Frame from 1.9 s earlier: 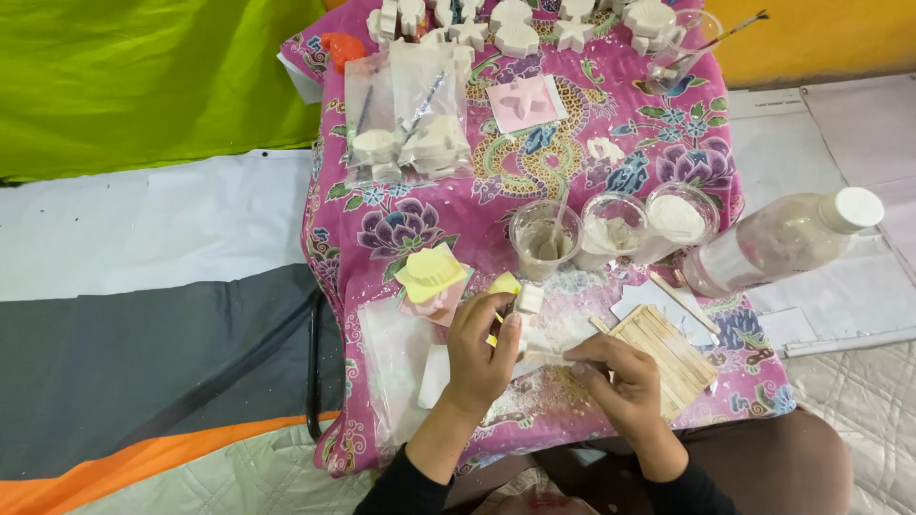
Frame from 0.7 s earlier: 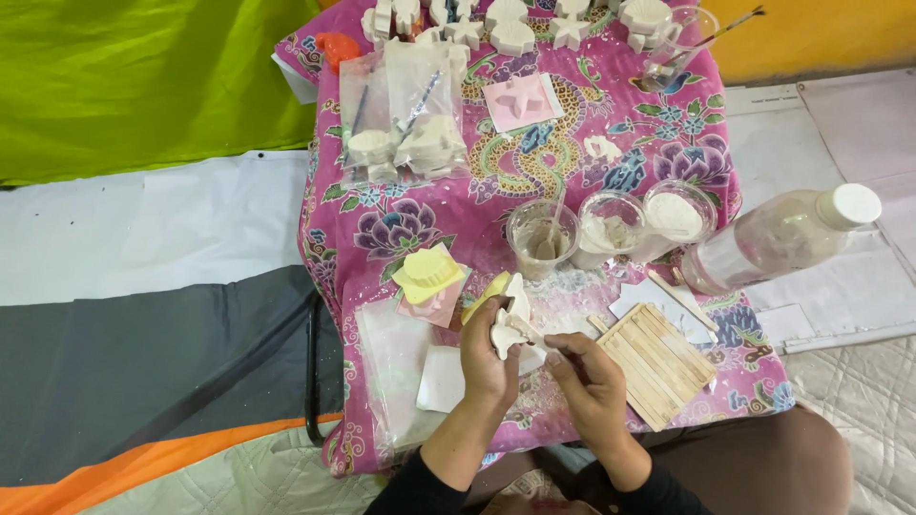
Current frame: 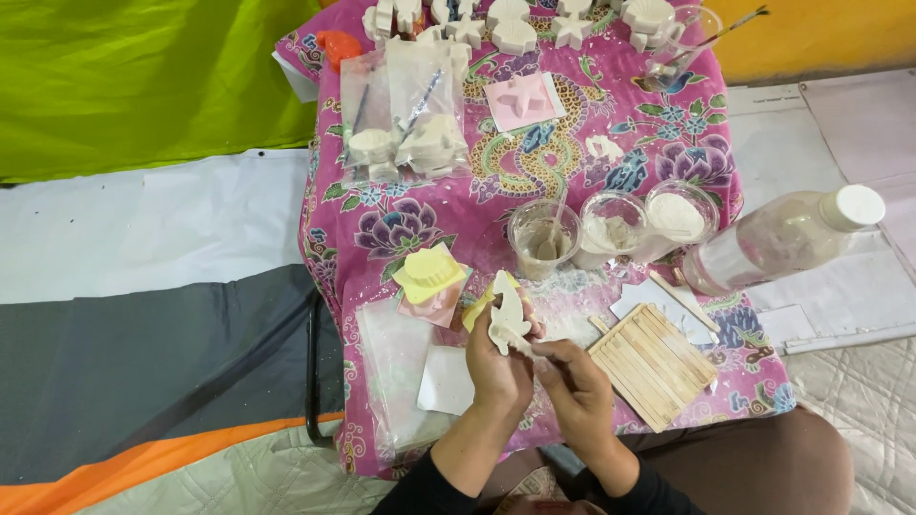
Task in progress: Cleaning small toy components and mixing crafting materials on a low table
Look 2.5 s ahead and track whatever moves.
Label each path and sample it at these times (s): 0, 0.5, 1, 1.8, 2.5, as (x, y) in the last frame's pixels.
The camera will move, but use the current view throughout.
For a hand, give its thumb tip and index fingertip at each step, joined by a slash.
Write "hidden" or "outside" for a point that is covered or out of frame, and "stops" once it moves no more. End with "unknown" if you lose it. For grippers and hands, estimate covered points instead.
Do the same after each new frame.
white plaster dolphin figure: (507, 316) (507, 317) (520, 321) (531, 320) (554, 368)
wooden craft stick: (527, 348) (532, 363) (546, 347) (573, 349) (578, 359)
left hand: (491, 308)/(516, 294) (484, 310)/(503, 296) (499, 314)/(516, 315) (521, 332)/(526, 320) (580, 386)/(565, 351)
right hand: (539, 368)/(534, 348) (545, 383)/(536, 363) (550, 362)/(546, 345) (587, 360)/(585, 341) (573, 418)/(563, 403)

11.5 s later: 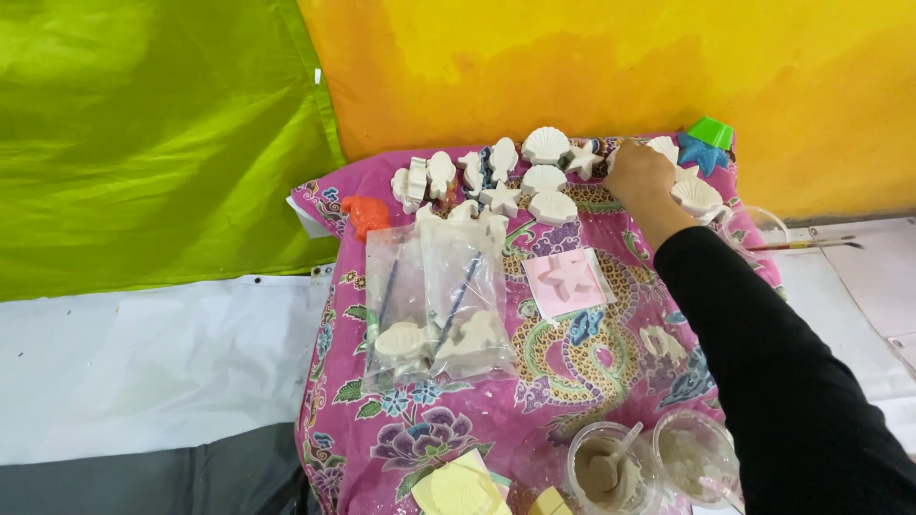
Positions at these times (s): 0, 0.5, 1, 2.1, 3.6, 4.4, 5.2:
yellow silicone dolphin mold: (550, 504) (550, 504) outside outside (460, 460) (445, 475) (445, 475)
clear plastic mixing cup with stirrer: (610, 469) (610, 469) (610, 469) (610, 469) (610, 469) (610, 469) outside
clear plastic spoon: hidden hidden hidden hidden hidden outside (707, 481)
right hand: (619, 171)/(632, 161) (625, 170)/(637, 153) (657, 151)/(676, 152) outside outside/(481, 488) outside (743, 484)/(731, 487)

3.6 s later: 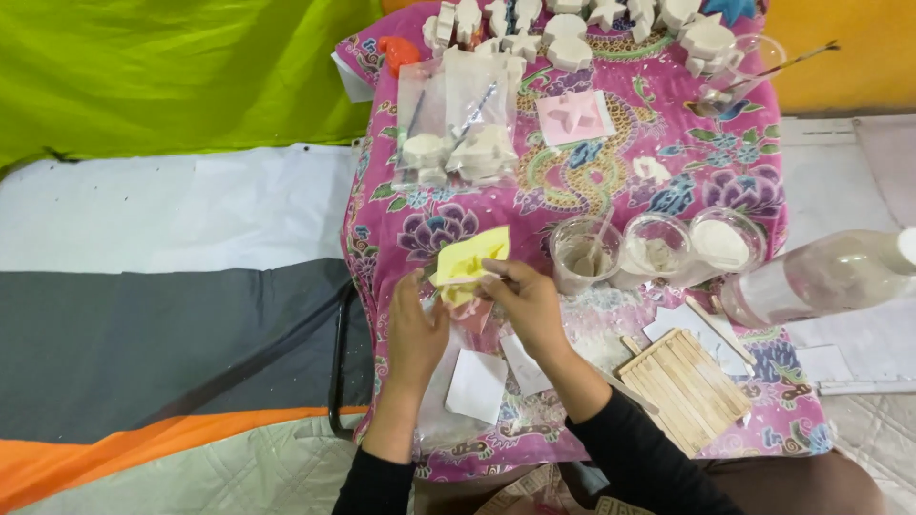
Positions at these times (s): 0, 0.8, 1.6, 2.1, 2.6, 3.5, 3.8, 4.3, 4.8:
clear plastic mixing cup with stirrer: (584, 253) (584, 253) (589, 285) (582, 281) (583, 278) (576, 279) (576, 281) stops
clear plastic spoon: hidden (741, 261) (671, 255) (660, 268) (667, 267) (616, 290) (643, 289) (654, 262) (662, 264)
left hand: (445, 307)/(424, 274) (584, 319)/(531, 258) (616, 319)/(572, 255) (612, 314)/(569, 251) (614, 313)/(566, 248) (606, 311)/(544, 245) (604, 315)/(545, 247) (613, 319)/(563, 247) (615, 316)/(561, 247)
right hand: (487, 282)/(486, 263) (771, 252)/(783, 251) (700, 251)/(692, 258) (709, 263)/(696, 258) (727, 261)/(714, 261) (654, 309)/(647, 311) (714, 328)/(695, 337) (681, 253)/(669, 260) (732, 258)/(711, 263)

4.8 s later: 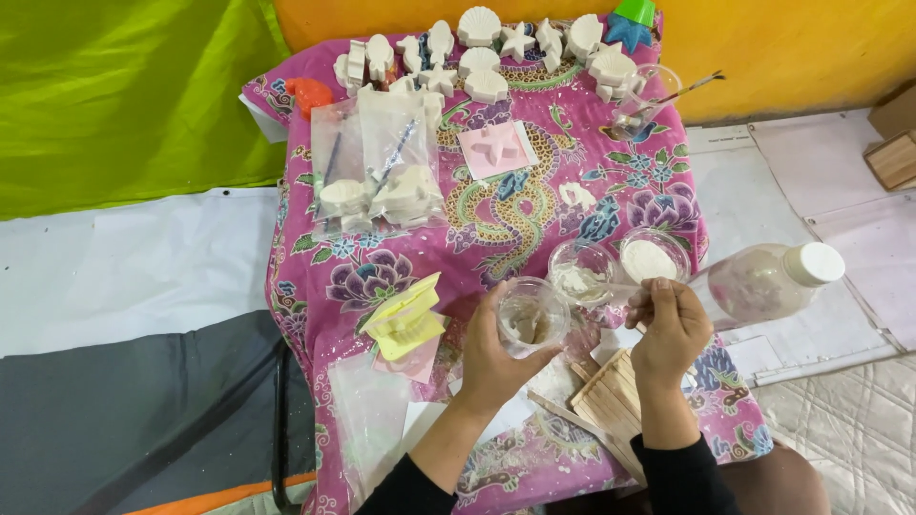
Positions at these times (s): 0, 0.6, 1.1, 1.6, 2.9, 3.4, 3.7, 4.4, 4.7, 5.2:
clear plastic mixing cup with stirrer: (531, 318) (526, 315) (521, 314) (521, 313) (519, 314) (510, 357) (511, 374) (488, 372) stops
clear plastic spoon: (604, 289) (621, 288) (605, 302) (605, 283) (561, 329) (596, 281) stops
clear plastic water bottle: (751, 286) (751, 286) (751, 286) (751, 286) (751, 286) (751, 286) (751, 286) (776, 301) (673, 422) (605, 490)
white bottle cap: (819, 263) (819, 263) (819, 263) (819, 263) (819, 263) (819, 263) (819, 263) (831, 280) (733, 370) (609, 500)
left hand: (566, 349)/(507, 282) (555, 346)/(499, 282) (559, 351)/(495, 280) (559, 346)/(496, 280) (558, 352)/(495, 279) (544, 399)/(484, 320) (542, 419)/(491, 340) (510, 478)/(432, 416) outside/(625, 414) outside/(643, 477)
right hand: (667, 280)/(649, 285) (720, 293)/(700, 295) (660, 318)/(637, 326) (631, 273)/(615, 277) (584, 349)/(575, 348) (621, 281)/(615, 275) (701, 309)/(723, 299) (720, 298)/(835, 288) (725, 456)/(776, 353) outside/(685, 466)

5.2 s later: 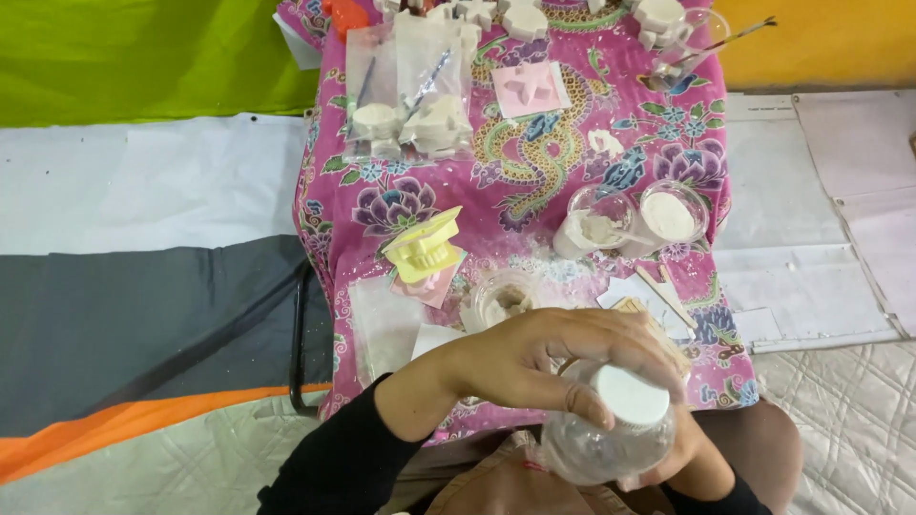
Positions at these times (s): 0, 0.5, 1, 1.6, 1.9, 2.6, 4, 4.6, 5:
clear plastic water bottle: (604, 429) (605, 368) (601, 359) (605, 353) (602, 348) (600, 348) (602, 360) (580, 371) (595, 356)
white bottle cap: (630, 396) (467, 281) (446, 307) (454, 306) (453, 307) (452, 312) (455, 308) (524, 317) (474, 304)
left hand: (604, 437)/(659, 391) (525, 334)/(488, 279) (478, 364)/(470, 313) (483, 360)/(475, 313) (480, 361)/(476, 315) (479, 360)/(475, 315) (487, 357)/(475, 308) (547, 368)/(538, 314) (495, 337)/(482, 295)
right hand: (644, 509)/(685, 414) (596, 416)/(626, 320) (605, 416)/(624, 320) (617, 406)/(630, 312) (618, 402)/(625, 304) (617, 398)/(626, 302) (600, 418)/(629, 317) (575, 422)/(601, 323) (601, 412)/(619, 312)

